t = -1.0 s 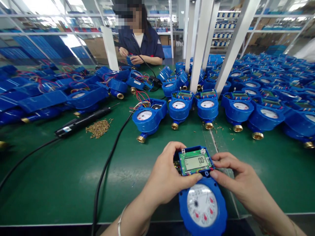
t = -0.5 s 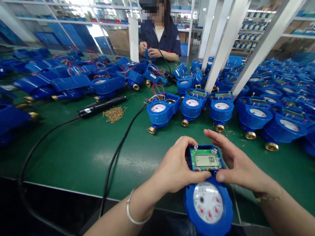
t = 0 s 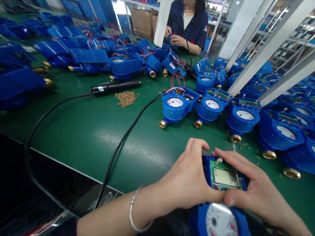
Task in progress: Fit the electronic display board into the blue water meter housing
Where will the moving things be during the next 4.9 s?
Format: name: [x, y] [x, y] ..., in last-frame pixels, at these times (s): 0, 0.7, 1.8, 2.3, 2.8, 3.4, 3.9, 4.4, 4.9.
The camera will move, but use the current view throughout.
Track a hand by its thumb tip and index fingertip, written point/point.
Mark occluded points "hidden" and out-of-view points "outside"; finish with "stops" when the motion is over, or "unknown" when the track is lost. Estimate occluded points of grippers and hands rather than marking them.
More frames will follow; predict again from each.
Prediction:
blue water meter housing: [220, 203] [218, 193] [216, 184] [219, 189] [225, 200] [225, 200] [226, 194] [225, 185] [226, 184]
green LCD display board: [225, 177] [223, 176] [222, 176] [226, 171] stops
left hand: [235, 202]/[209, 152] [217, 215]/[210, 153] [216, 174]/[208, 160] [217, 166]/[209, 160] [221, 167]/[210, 158] [220, 166]/[209, 159] [217, 165]/[209, 157] [214, 163]/[212, 156] [214, 163]/[212, 156]
right hand: [225, 202]/[216, 153] [220, 203]/[214, 160] [224, 177]/[215, 162] [272, 207]/[235, 148] [252, 195]/[258, 164] [253, 197]/[258, 170] [248, 184]/[254, 170] [252, 191]/[247, 185] [252, 184]/[248, 185]

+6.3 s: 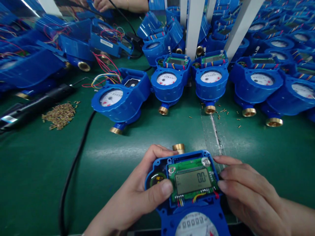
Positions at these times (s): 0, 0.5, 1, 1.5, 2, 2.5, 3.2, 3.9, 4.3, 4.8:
blue water meter housing: [190, 206] [189, 205] [189, 203] [192, 202] [190, 205] [189, 206] [188, 205] [191, 214] [193, 220] [191, 227]
green LCD display board: [192, 180] [191, 180] [192, 179] [194, 178] [192, 179] [191, 181] [191, 180] [192, 181] [194, 183] [193, 187]
left hand: [169, 185]/[173, 163] [170, 184]/[173, 162] [170, 187]/[174, 163] [174, 185]/[177, 160] [170, 185]/[174, 160] [169, 186]/[173, 163] [171, 187]/[173, 163] [173, 187]/[172, 167] [175, 189]/[171, 169] [176, 193]/[172, 170]
right hand: [232, 198]/[218, 192] [223, 185]/[221, 189] [221, 191]/[218, 171] [219, 175]/[231, 177] [225, 199]/[226, 177] [226, 190]/[219, 187] [225, 198]/[220, 171] [230, 214]/[198, 148] [216, 216]/[201, 155] [213, 214]/[214, 190]

